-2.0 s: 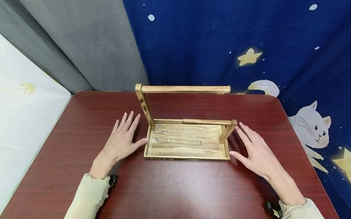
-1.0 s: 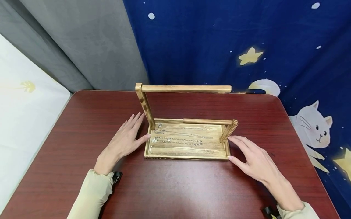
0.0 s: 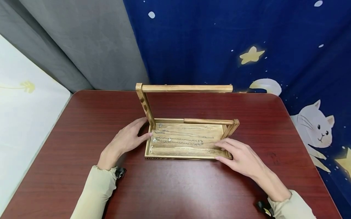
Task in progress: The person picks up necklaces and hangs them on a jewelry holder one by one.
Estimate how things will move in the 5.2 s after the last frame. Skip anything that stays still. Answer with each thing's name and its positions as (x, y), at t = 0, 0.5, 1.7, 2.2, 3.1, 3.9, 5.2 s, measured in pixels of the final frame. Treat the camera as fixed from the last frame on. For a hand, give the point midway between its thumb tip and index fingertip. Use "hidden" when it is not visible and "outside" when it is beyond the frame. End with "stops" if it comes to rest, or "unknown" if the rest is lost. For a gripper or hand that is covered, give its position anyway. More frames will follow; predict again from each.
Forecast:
right hand: (211, 153) (206, 151) (193, 150) (190, 150) (185, 150) stops

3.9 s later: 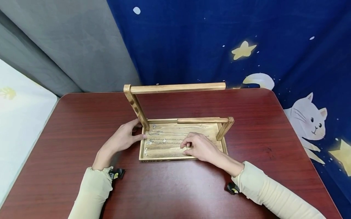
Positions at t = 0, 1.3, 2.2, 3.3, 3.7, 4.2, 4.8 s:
right hand: (178, 152) (180, 153) (179, 148) (177, 146) (178, 145) (179, 143) (182, 142)

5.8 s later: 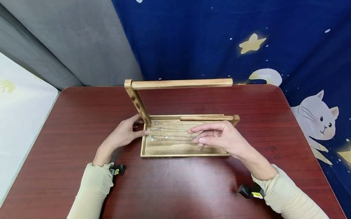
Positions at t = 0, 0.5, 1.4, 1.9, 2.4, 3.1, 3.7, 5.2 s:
thin necklace with a curved bar pendant: (196, 138) (202, 137) (215, 137) (227, 134) (242, 128) (252, 118) (258, 108) (231, 93)
right hand: (192, 137) (201, 135) (220, 135) (234, 131) (250, 125) (263, 112) (272, 99) (241, 81)

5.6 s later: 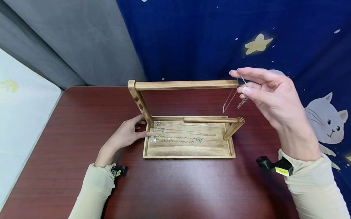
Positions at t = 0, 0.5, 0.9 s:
thin necklace with a curved bar pendant: (234, 93) (220, 91) (220, 91)
right hand: (240, 80) (231, 76) (221, 76)

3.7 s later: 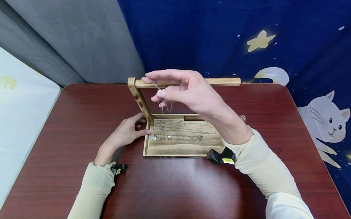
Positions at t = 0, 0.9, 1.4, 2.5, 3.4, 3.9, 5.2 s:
thin necklace with a curved bar pendant: (162, 99) (151, 97) (145, 96) stops
right hand: (150, 85) (138, 89) (140, 92) (150, 104) (154, 111) (160, 110) (179, 125)

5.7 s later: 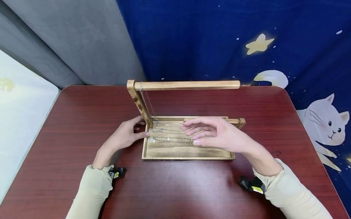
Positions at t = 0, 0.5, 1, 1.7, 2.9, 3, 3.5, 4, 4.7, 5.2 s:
right hand: (186, 134) (192, 138) (195, 137) (196, 137) (195, 138) (195, 138) (194, 139) (195, 140) (195, 143) (194, 144)

